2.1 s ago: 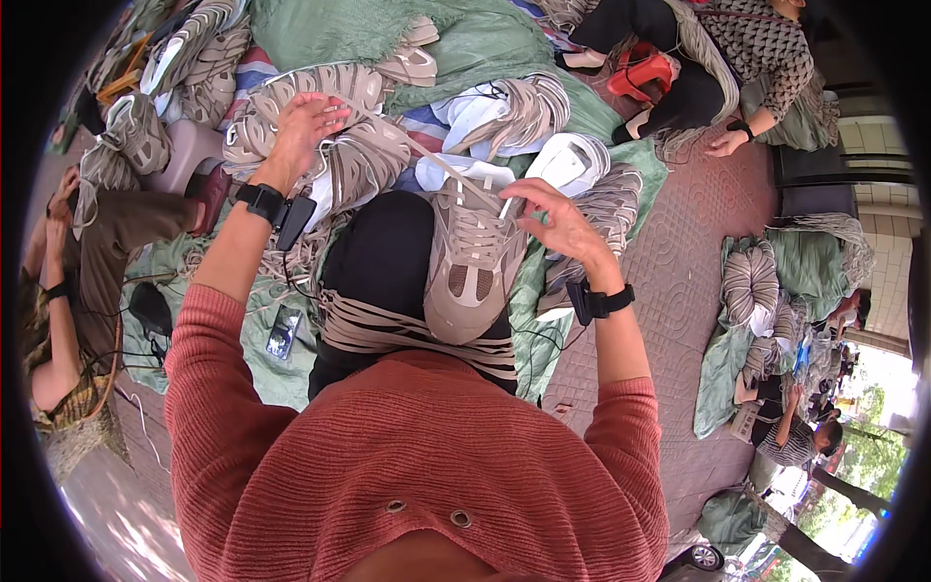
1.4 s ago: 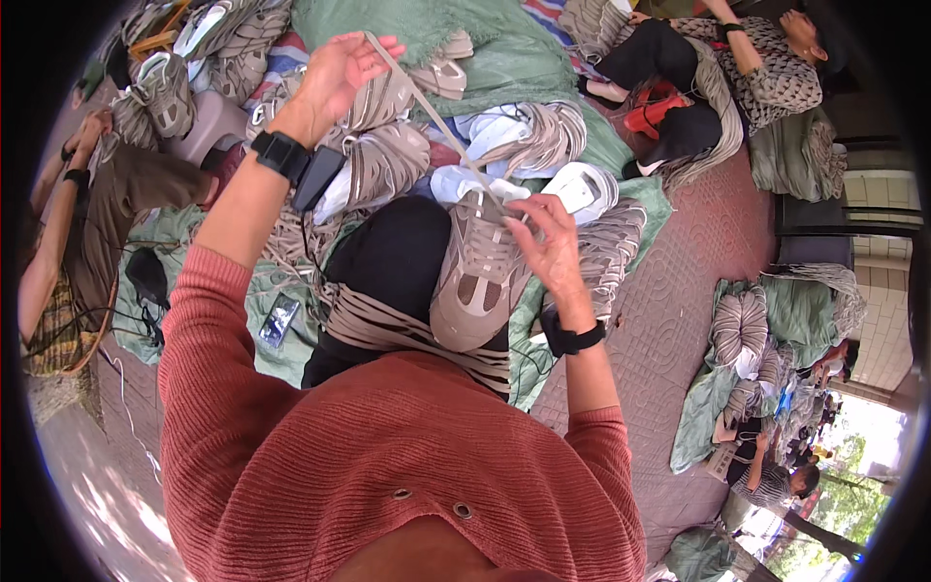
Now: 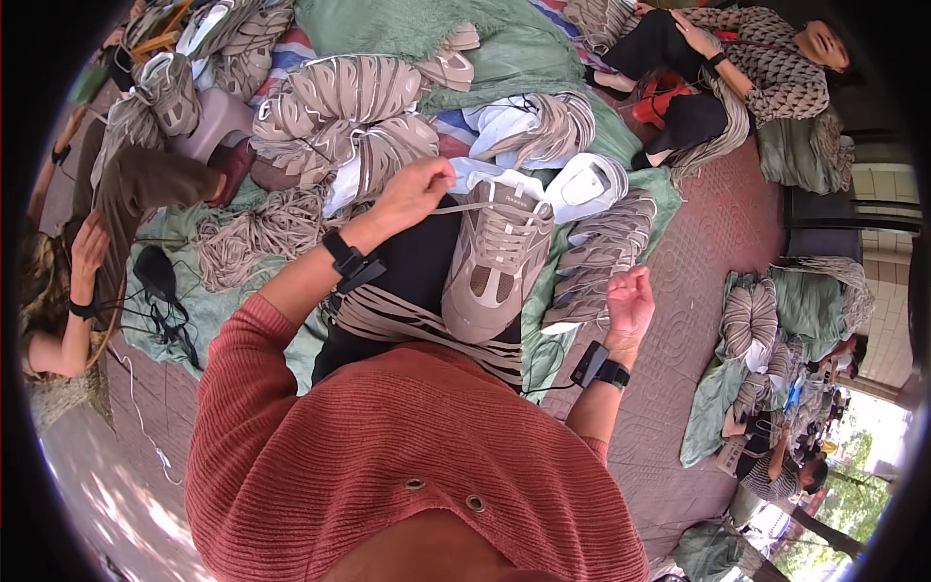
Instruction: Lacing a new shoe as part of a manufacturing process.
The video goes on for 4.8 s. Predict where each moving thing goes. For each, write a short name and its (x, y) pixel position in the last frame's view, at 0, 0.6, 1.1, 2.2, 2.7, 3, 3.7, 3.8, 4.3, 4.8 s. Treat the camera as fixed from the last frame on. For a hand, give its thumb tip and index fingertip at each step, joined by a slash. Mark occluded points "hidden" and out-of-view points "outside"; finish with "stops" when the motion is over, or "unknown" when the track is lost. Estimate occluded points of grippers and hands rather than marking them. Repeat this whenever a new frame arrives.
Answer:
flat taupe shoelace: (495, 215) (495, 222) (495, 232) (505, 236) (505, 239) (504, 238) (500, 231) (504, 231) (506, 241) (504, 241)
left hand: (447, 179)/(446, 180) (471, 198)/(468, 197) (488, 207)/(482, 204) (486, 208)/(484, 198) (503, 218)/(499, 209) (517, 200)/(507, 190) (344, 155)/(339, 155) (398, 155)/(394, 152) (513, 218)/(523, 210) (519, 216)/(529, 210)
right hand: (651, 271)/(650, 268) (502, 202)/(498, 194) (500, 213)/(497, 202) (574, 217)/(560, 233) (549, 216)/(541, 235) (579, 222)/(574, 225) (591, 234)/(579, 235) (567, 220)/(556, 224) (539, 234)/(537, 244) (537, 225)/(541, 223)

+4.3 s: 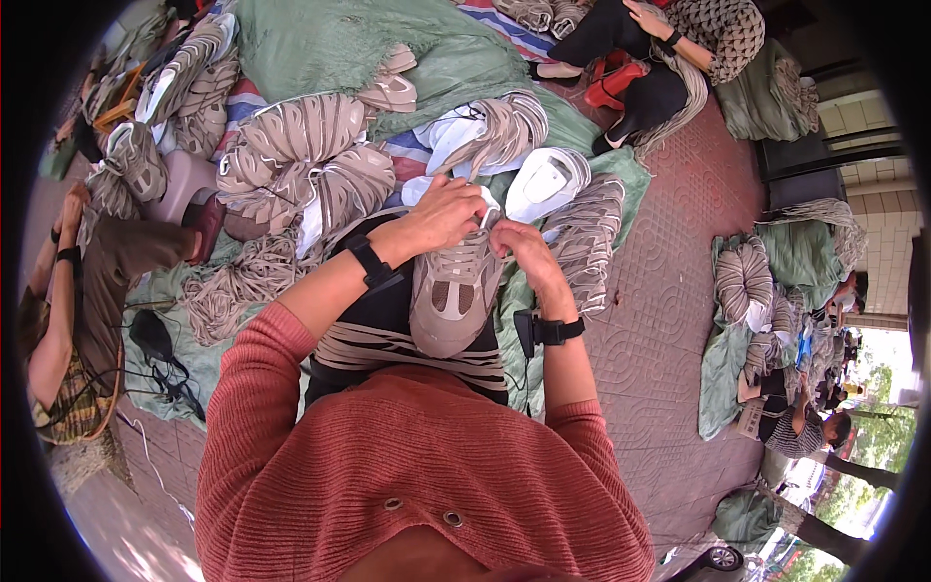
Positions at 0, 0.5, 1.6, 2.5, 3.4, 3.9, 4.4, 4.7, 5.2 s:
taupe sneaker upper: (455, 276) (456, 279) (459, 267) (615, 267) (563, 246) hidden hidden hidden hidden
taupe sneaker upper with white stripes: hidden hidden hidden (468, 283) (372, 174) (461, 273) (481, 297) (494, 293) (469, 301)
left hand: (468, 226)/(477, 216) (474, 223)/(483, 216) (403, 281)/(397, 272) (464, 270)/(453, 229) (372, 108)/(384, 103) (462, 206)/(440, 173) (500, 252)/(484, 205) (463, 265)/(459, 251) (440, 250)/(441, 240)
right hand: (497, 237)/(497, 247) (494, 228)/(498, 225) (483, 187)/(481, 178) (603, 218)/(583, 213) (617, 215)/(609, 193) (522, 231)/(511, 225) (536, 162)/(526, 165) (538, 185)/(528, 177) (513, 193)/(498, 183)

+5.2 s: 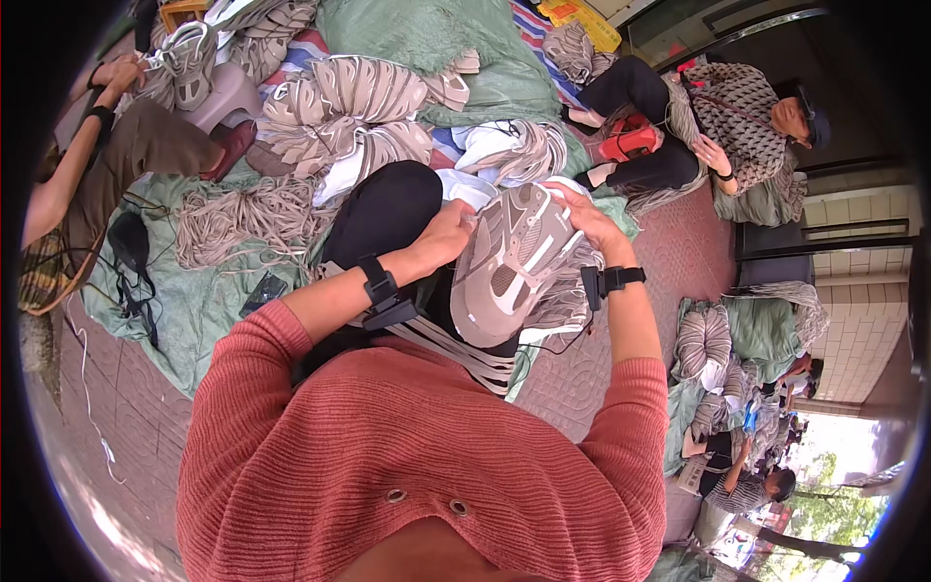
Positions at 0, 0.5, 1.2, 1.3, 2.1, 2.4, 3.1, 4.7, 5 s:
taupe sneaker upper with white stripes: (512, 262) (503, 256) (481, 259) (481, 270) (479, 255) stops
flat taupe shoelace: hidden hidden hidden hidden (448, 312) (408, 244) (529, 223) (496, 267) (479, 247)
left hand: (474, 228)/(475, 221) (504, 290)/(506, 212) (467, 271)/(452, 259) (425, 335)/(423, 321) (439, 245)/(434, 245) (438, 153)/(437, 158) (349, 134)/(336, 154) (470, 241)/(467, 239) (475, 237)/(465, 236)
right hand: (550, 198)/(537, 187) (505, 178)/(500, 171) (485, 201)/(480, 198) (487, 200)/(479, 198) (496, 192)/(496, 188) (522, 168)/(524, 157) (702, 330)/(694, 335) (567, 243)/(563, 236) (485, 233)/(481, 226)

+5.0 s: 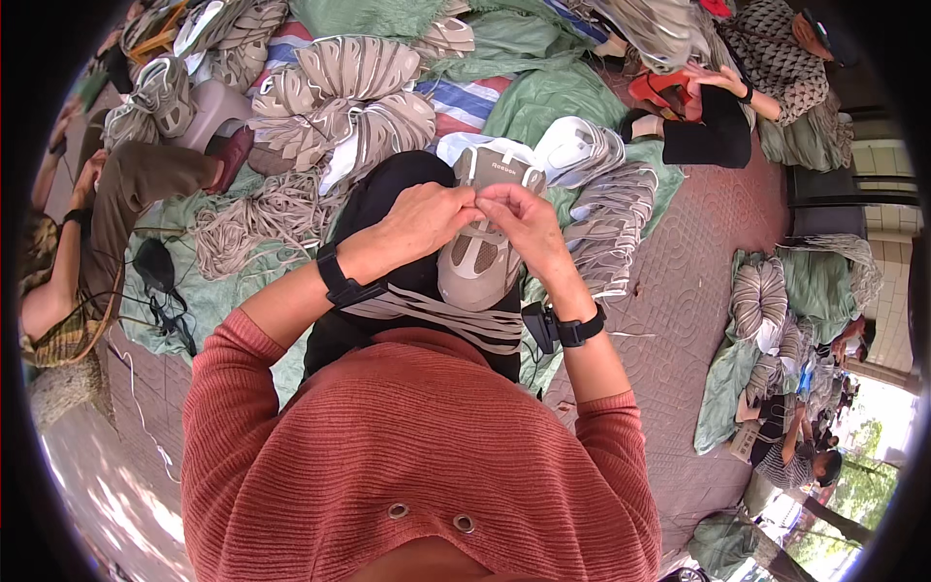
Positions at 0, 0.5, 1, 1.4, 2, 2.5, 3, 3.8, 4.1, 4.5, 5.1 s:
taupe sneaker upper with white stripes: (487, 230) (488, 227) (492, 224) (489, 223) (495, 224) (501, 229) (504, 230) (513, 228) stops
flat taupe shoelace: (480, 221) (484, 232) (493, 229) (488, 230) (491, 230) (498, 234) (493, 228) (543, 235) (489, 214) (488, 213) (482, 203)
left hand: (472, 210)/(463, 210) (473, 219)/(460, 215) (486, 215)/(477, 209) (477, 219)/(466, 212) (468, 224)/(478, 204) (487, 228)/(485, 221) (473, 201)/(471, 194) unknown
right hand: (483, 204)/(479, 197) (502, 230)/(504, 223) (524, 228)/(522, 225) (513, 229)/(511, 225) (516, 233)/(517, 227) (510, 233)/(510, 230) (503, 236)/(506, 229) (785, 356)/(781, 358) (814, 190)/(807, 182) (514, 105)/(519, 99) (661, 70)/(628, 49)

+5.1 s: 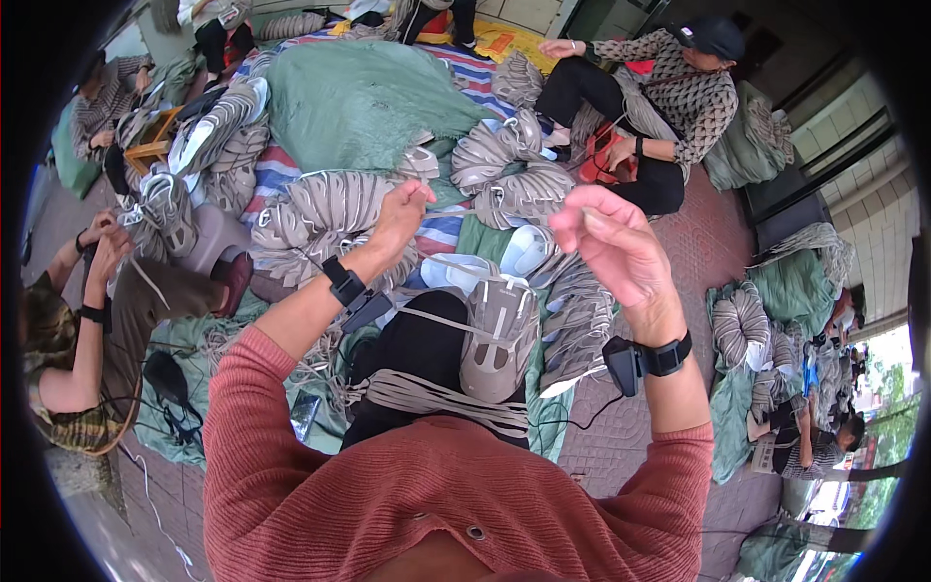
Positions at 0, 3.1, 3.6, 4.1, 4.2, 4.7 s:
flat taupe shoelace: (473, 332) hidden (669, 263) (503, 344) (487, 338) (442, 343)
left hand: (424, 192)/(432, 203) (507, 355)/(496, 290) (519, 331)/(517, 323) (264, 256)/(263, 260) (283, 286)/(286, 282) (393, 329)/(389, 347)

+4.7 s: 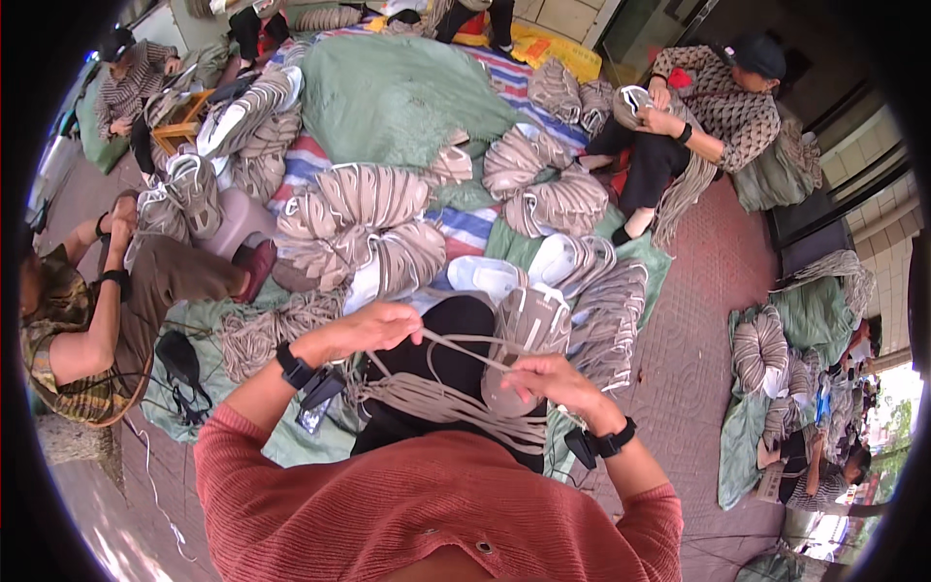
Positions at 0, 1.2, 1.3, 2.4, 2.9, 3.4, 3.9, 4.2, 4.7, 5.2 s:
taupe sneaker upper with white stripes: (525, 346) (523, 359) (520, 359) (519, 366) (517, 359) (524, 349) stops
flat taupe shoelace: (468, 346) (512, 350) (510, 352) hidden (492, 354) (575, 340) (506, 348) (529, 347) (531, 358) (526, 354)
left hand: (419, 328)/(413, 345) (494, 341)/(495, 341) (491, 349)/(491, 347) (505, 349)/(513, 335) (495, 347)/(498, 330) (504, 332)/(516, 339) (486, 347)/(478, 346) (494, 343)/(498, 337) (524, 335)/(522, 327) (376, 237)/(387, 227)
right hand: (510, 378)/(503, 389) (521, 338)/(519, 332) (521, 344)/(519, 339) (515, 340)/(512, 337) (510, 339)/(504, 336) (760, 303)/(763, 296) (528, 343)/(523, 332) (632, 288)/(628, 279) (549, 359)/(541, 379) (673, 476)/(674, 472)

